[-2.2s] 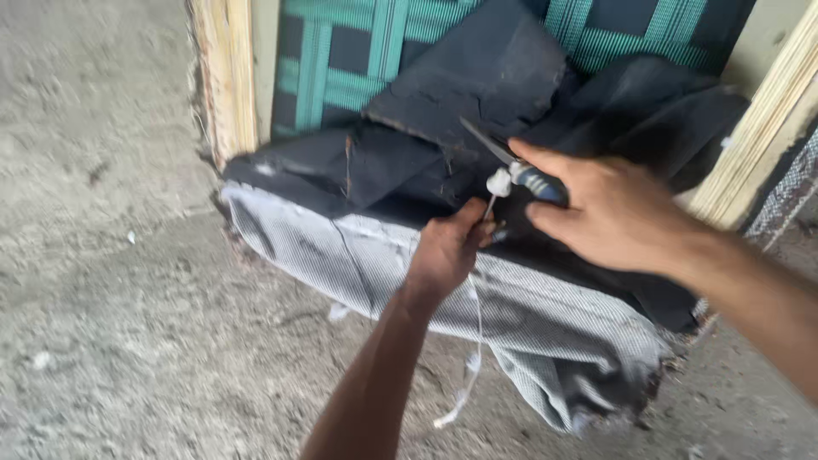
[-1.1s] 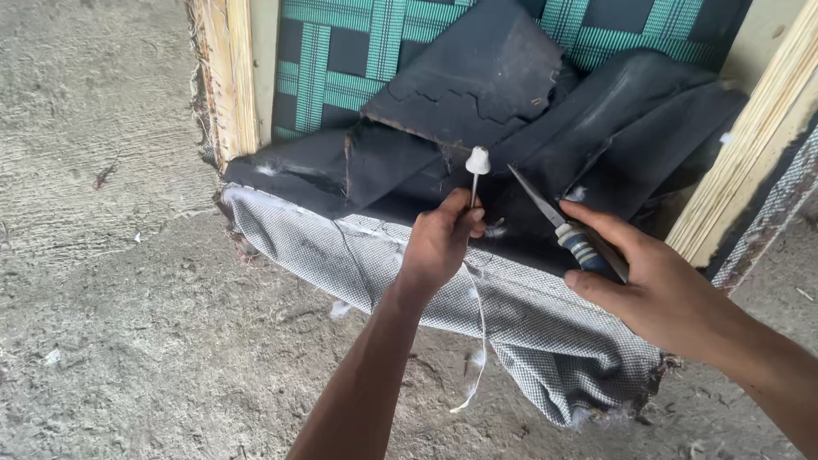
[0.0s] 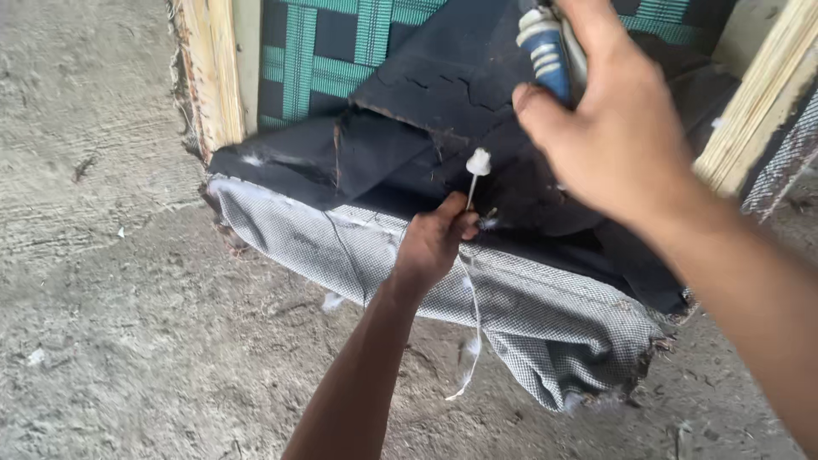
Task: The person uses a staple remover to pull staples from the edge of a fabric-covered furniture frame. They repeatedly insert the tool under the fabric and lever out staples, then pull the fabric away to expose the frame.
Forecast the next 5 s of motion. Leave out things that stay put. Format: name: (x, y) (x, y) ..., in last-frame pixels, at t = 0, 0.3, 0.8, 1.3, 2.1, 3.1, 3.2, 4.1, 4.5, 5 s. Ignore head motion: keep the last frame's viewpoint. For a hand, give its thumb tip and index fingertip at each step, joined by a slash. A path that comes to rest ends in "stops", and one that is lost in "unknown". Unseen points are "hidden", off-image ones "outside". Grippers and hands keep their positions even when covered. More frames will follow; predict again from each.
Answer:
blue-handled needle-nose pliers: (542, 32) (525, 123) (551, 200) (508, 183) (566, 62) (584, 240) (588, 278) (576, 376) (602, 258) (668, 60)
metal staple remover with white cap: (473, 187) (464, 175) (459, 187) (478, 207) (477, 195) (460, 180) (451, 194) (467, 195) (492, 199) (493, 197)
left hand: (474, 215)/(472, 219) (473, 205)/(472, 210) (467, 214)/(467, 218) (475, 225)/(477, 223) (473, 228)/(474, 228) (476, 221)/(475, 209) (476, 213)/(469, 200) (477, 204)/(490, 211) (501, 210)/(498, 207) (499, 208)/(497, 206)
right hand: (517, 85)/outside (554, 172)/(542, 100) (547, 250)/(560, 186) (516, 174)/(513, 93) (547, 120)/(573, 19) (572, 269)/(576, 240) (595, 309)/(584, 280) (591, 403)/(584, 364) (601, 318)/(618, 242) (577, 128)/(610, 39)

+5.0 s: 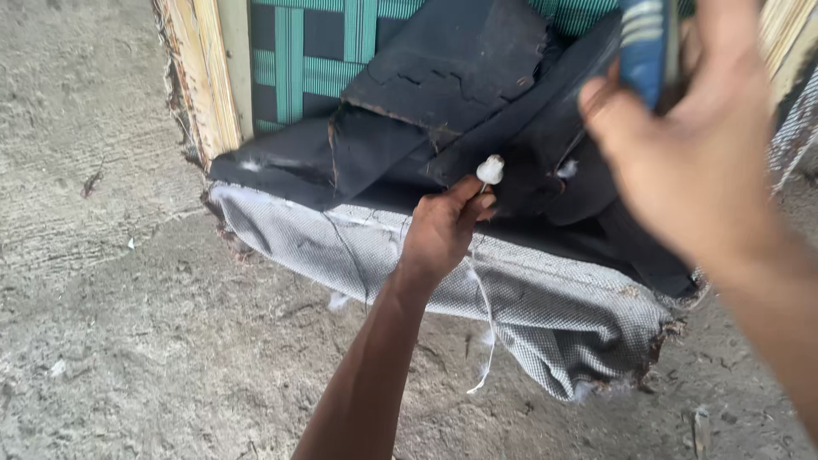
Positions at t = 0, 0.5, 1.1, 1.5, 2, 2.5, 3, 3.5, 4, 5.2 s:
blue-handled needle-nose pliers: (645, 32) (520, 125) (549, 124) (586, 203) (575, 152) (526, 259) (499, 224) (511, 213) (513, 214) (505, 219)
metal staple remover with white cap: (484, 185) (486, 185) (483, 162) (497, 188) (487, 146) (442, 278) (429, 287) (428, 279) (412, 281) (406, 313)
left hand: (491, 196)/(489, 195) (490, 190)/(488, 188) (486, 182)/(485, 186) (497, 200)/(489, 205) (488, 159)/(482, 161) (474, 284)/(466, 304) (448, 292)/(458, 301) (458, 288)/(455, 301) (442, 288)/(442, 298) (436, 325)/(436, 329)
right hand: (559, 109)/(586, 14) (548, 152)/(526, 73) (555, 198)/(566, 109) (585, 266)/(600, 190) (574, 222)/(584, 154) (570, 289)/(548, 268) (536, 222)/(536, 225) (531, 210)/(533, 194) (534, 234)/(552, 231) (530, 240)/(551, 230)

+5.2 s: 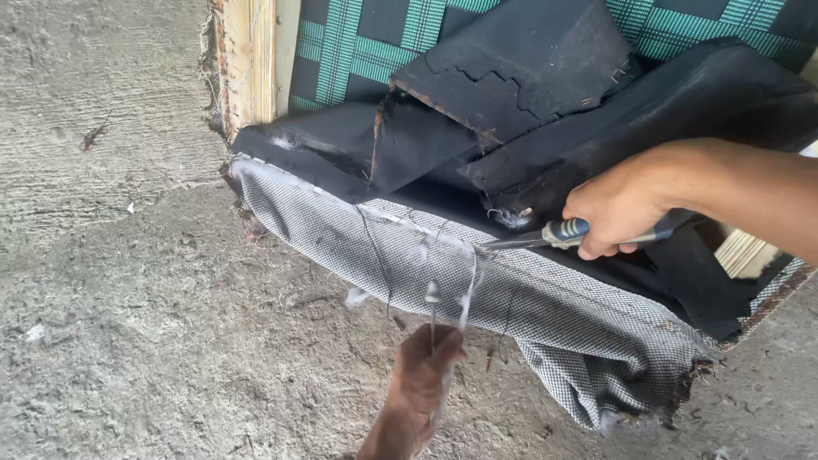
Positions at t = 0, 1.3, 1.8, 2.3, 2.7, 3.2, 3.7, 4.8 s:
blue-handled needle-nose pliers: (559, 233) outside outside outside (789, 338) (777, 376) (788, 432) outside
metal staple remover with white cap: (433, 319) (745, 450) (768, 393) (741, 405) (732, 405) (698, 402) (702, 339) (682, 330)
grey woven upholstery fabric: (463, 281) (463, 281) (458, 280) (445, 279) (444, 277) (442, 274) (444, 273) (434, 274)
left hand: (466, 336)/(465, 339) (737, 456)/(727, 396) (748, 393)/(734, 382) (700, 390)/(696, 384) (705, 388)/(698, 378) (729, 413)/(697, 421) (749, 381)/(714, 369) (705, 343)/(681, 348)
right hand: (585, 258)/(610, 251) outside outside outside outside outside/(815, 391) outside outside

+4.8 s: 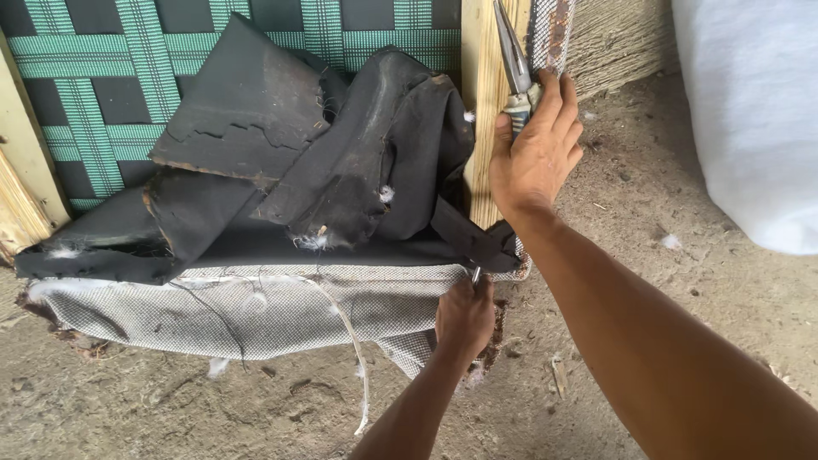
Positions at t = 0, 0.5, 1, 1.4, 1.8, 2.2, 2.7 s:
blue-handled needle-nose pliers: (521, 102) (519, 104) (520, 108) (525, 96) (527, 98) (545, 87) (521, 101)
metal staple remover with white cap: (476, 277) (427, 305) (418, 316) (407, 289) (433, 272) (421, 278) (439, 280)
grey woven upholstery fabric: (291, 314) (276, 310) (263, 311) (284, 305) (298, 304) (289, 309) (283, 313)
left hand: (490, 282)/(483, 292) (445, 313)/(459, 331) (436, 313)/(449, 343) (431, 280)/(418, 303) (462, 275)/(461, 279) (432, 284)/(445, 284) (450, 270)/(458, 303)
right hand: (502, 116)/(552, 71) (499, 119)/(547, 71) (499, 119)/(550, 77) (503, 121)/(550, 71) (505, 121)/(553, 69) (516, 110)/(573, 66) (473, 118)/(562, 65)

